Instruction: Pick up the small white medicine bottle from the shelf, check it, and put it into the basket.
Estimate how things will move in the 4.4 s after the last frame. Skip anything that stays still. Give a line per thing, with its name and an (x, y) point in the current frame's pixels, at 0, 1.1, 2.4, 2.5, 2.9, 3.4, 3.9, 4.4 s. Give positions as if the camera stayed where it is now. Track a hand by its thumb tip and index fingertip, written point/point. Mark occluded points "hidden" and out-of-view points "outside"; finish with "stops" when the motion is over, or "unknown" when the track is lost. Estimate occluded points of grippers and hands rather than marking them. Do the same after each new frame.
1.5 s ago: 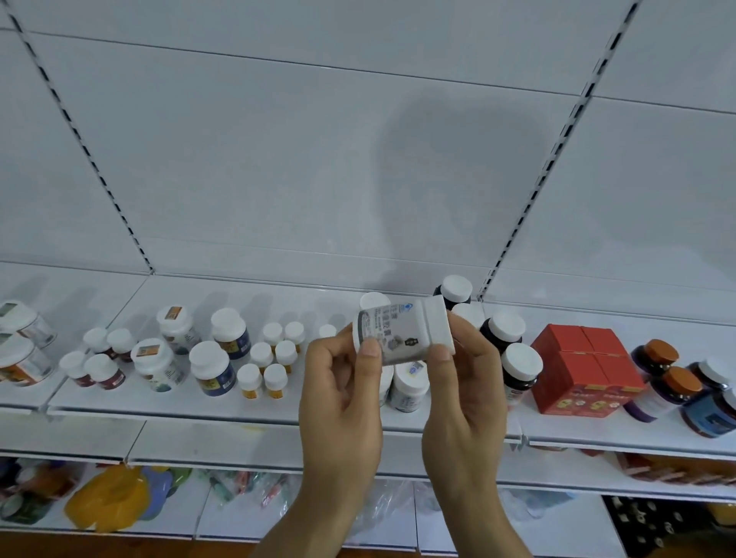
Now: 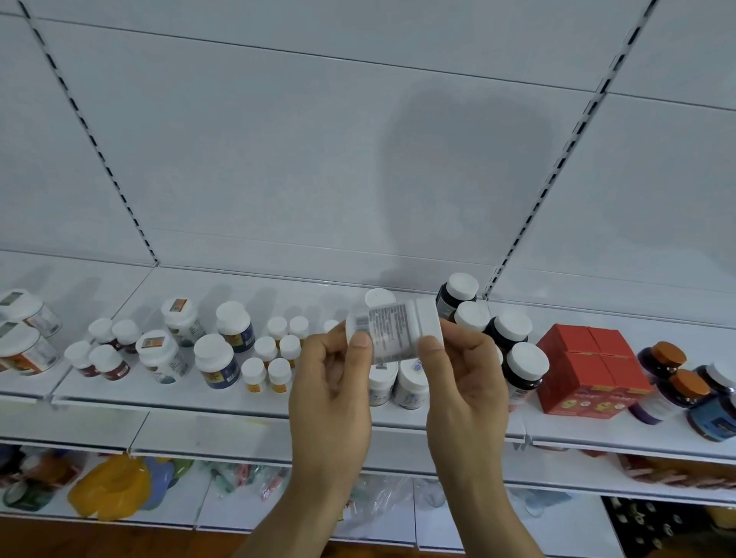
white medicine bottle with stickered cap: (394, 330) (410, 349) (418, 329) (431, 307) (418, 327) (406, 335) stops
white medicine bottle with plain cap: (379, 299) (379, 299) (379, 299) (379, 299) (379, 299) (379, 299) (373, 299) (378, 270)
left hand: (358, 331)/(365, 334) (377, 366)/(399, 352) (409, 362)/(387, 320) (393, 368)/(380, 337) (374, 408)/(369, 391) (362, 436)/(357, 419) (361, 432)/(360, 417) (356, 398)/(352, 411)
right hand: (430, 339)/(435, 327) (394, 366)/(444, 334) (445, 319)/(454, 318) (445, 306)/(459, 297) (421, 323)/(431, 311) (410, 330)/(419, 329) (377, 306)/(382, 294) (398, 269)/(406, 257)

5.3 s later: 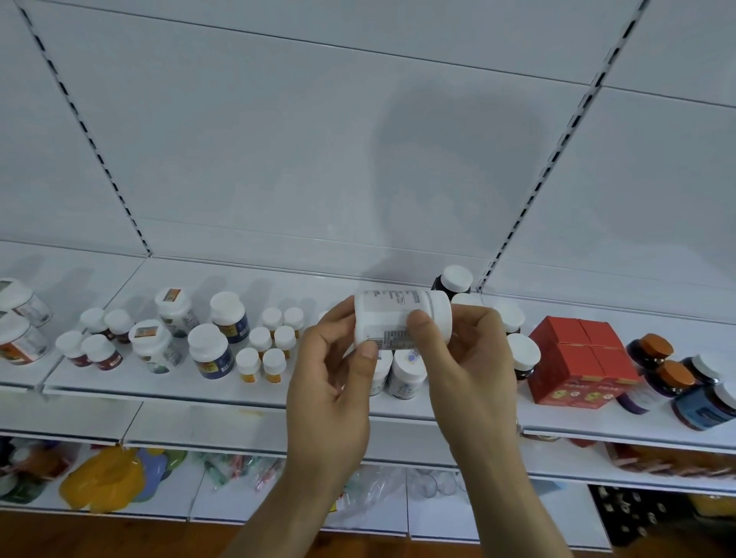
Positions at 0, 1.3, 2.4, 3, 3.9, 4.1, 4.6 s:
white medicine bottle with plain cap: (401, 319) (373, 308) (376, 315) (381, 328) (383, 327) (385, 328) (373, 323)
left hand: (367, 341)/(362, 313) (337, 316)/(340, 314) (342, 322)/(344, 316) (348, 332)/(346, 320) (337, 327)/(367, 323) (339, 332)/(369, 326) (332, 323)/(341, 328)
right hand: (419, 311)/(435, 313) (414, 309)/(418, 303) (423, 303)/(421, 314) (396, 314)/(419, 317) (386, 346)/(399, 312) (391, 346)/(379, 315) (409, 338)/(409, 299)

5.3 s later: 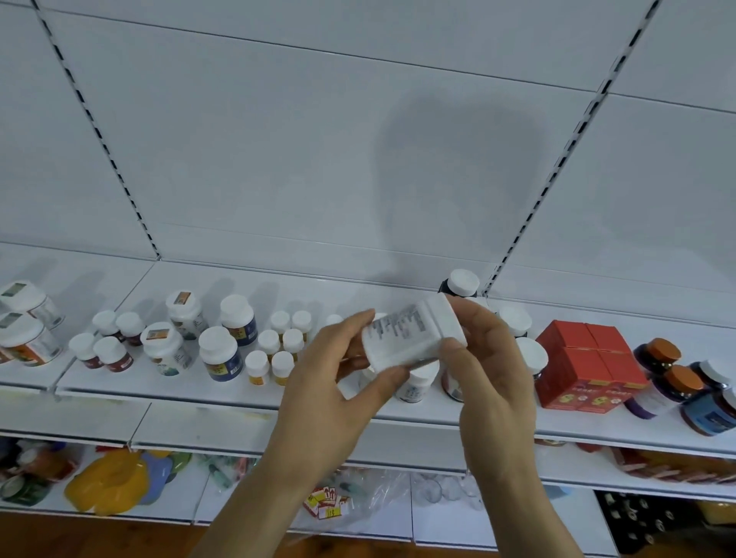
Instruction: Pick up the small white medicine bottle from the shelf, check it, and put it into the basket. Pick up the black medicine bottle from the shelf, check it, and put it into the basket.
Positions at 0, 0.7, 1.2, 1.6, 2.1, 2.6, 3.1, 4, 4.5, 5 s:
white medicine bottle with plain cap: (412, 334) (456, 369) (525, 448) outside hidden outside outside hidden hidden hidden
left hand: (406, 373)/(382, 311) (464, 406)/(450, 358) (513, 482)/(518, 423) outside outside outside outside outside outside outside
right hand: (448, 345)/(446, 304) (462, 363)/(478, 341) (553, 453)/(561, 420) outside unknown

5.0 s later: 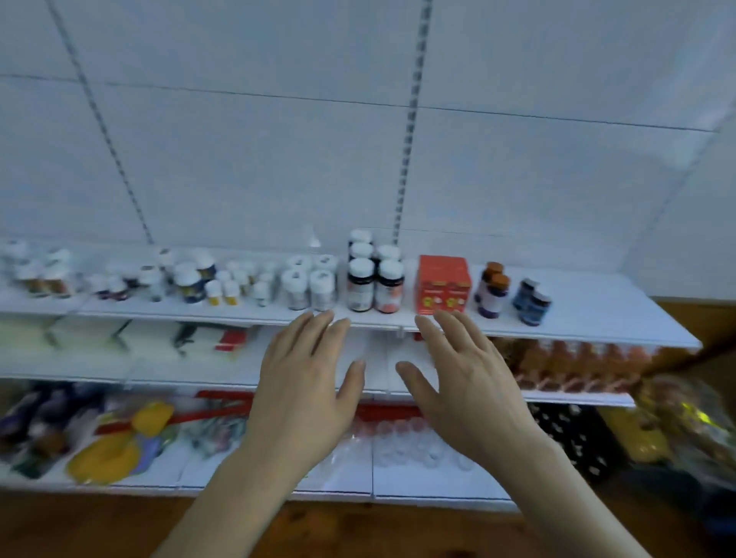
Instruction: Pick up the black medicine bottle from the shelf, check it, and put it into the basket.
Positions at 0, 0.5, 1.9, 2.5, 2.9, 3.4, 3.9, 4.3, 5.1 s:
black medicine bottle with pink label and white cap: (360, 285) (360, 285) (354, 263) (360, 253) (359, 248) (351, 246) stops
left hand: (359, 359)/(342, 326) (306, 327)/(296, 309) (317, 254)/(324, 259) (324, 245)/(322, 236) (326, 235)/(325, 230) (323, 232)/(317, 224) (321, 227)/(326, 229) (319, 229)/(329, 235) (319, 224)/(322, 222)
right hand: (399, 357)/(419, 307) (333, 298)/(348, 278) (363, 240)/(367, 230) (375, 228)/(380, 227) (376, 223)/(378, 222) (372, 221)/(373, 225) (377, 223)/(380, 216) (374, 218)/(378, 216) (371, 221)/(372, 219)

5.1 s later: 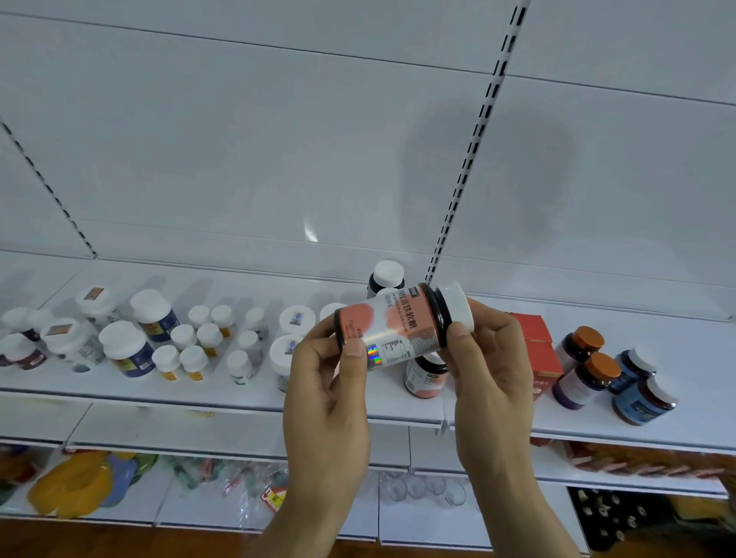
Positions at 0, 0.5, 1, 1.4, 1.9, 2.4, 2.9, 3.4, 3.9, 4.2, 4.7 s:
black medicine bottle with pink label and white cap: (403, 324) (406, 326) (426, 338) (437, 341) (410, 326) (413, 325) (398, 346) (384, 357) (385, 357) (397, 356) (397, 356)
black medicine bottle with pink label and white cap: (425, 375) (425, 375) (425, 375) (425, 375) (425, 375) (425, 375) (425, 375) (426, 369) (426, 364) (426, 362) (449, 361)
left hand: (355, 337)/(361, 326) (358, 336)/(366, 334) (372, 348)/(394, 351) (372, 348)/(394, 346) (414, 343)/(367, 301) (411, 362)/(373, 303) (410, 398)/(378, 354) (387, 437)/(370, 414) (383, 423)/(370, 390) (384, 425)/(368, 392) (401, 410)/(386, 391)
right hand: (452, 319)/(452, 310) (460, 320)/(454, 305) (408, 347)/(471, 308) (430, 346)/(479, 312) (453, 347)/(440, 332) (474, 326)/(452, 315) (416, 326)/(430, 314) (394, 357)/(407, 342) (393, 357)/(405, 340) (445, 347)/(447, 335) (460, 349)/(473, 333)

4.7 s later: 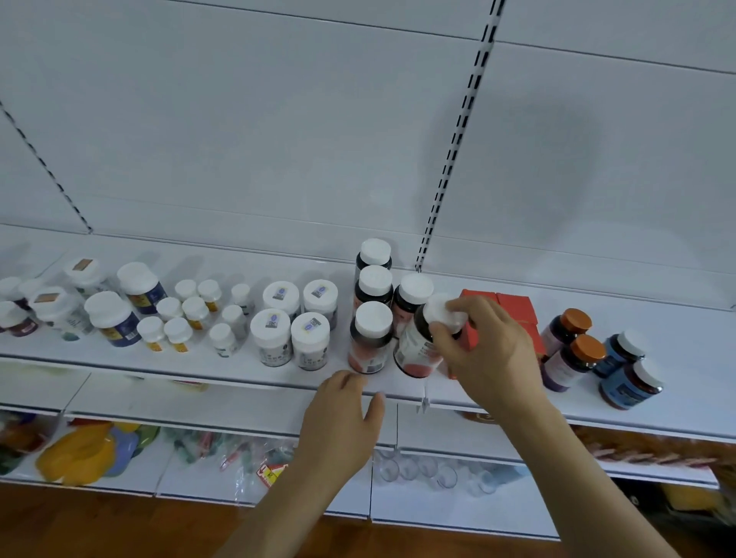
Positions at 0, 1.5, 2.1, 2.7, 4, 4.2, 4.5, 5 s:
black medicine bottle with pink label and white cap: (428, 337) (470, 326) (470, 318) (477, 307) (463, 298) (471, 293) (460, 292) (460, 301)
left hand: (380, 385)/(368, 368) (410, 350)/(409, 335) (399, 321)/(404, 328) (409, 332)/(411, 305) (393, 313)/(405, 318) (406, 322)/(411, 317) (396, 312)/(405, 313) (383, 317)/(409, 328)
right hand: (441, 326)/(454, 310) (512, 314)/(512, 299) (504, 316)/(500, 284) (522, 306)/(503, 283) (507, 300)/(502, 284) (514, 299)/(508, 279) (497, 301)/(499, 282) (472, 311)/(508, 277)

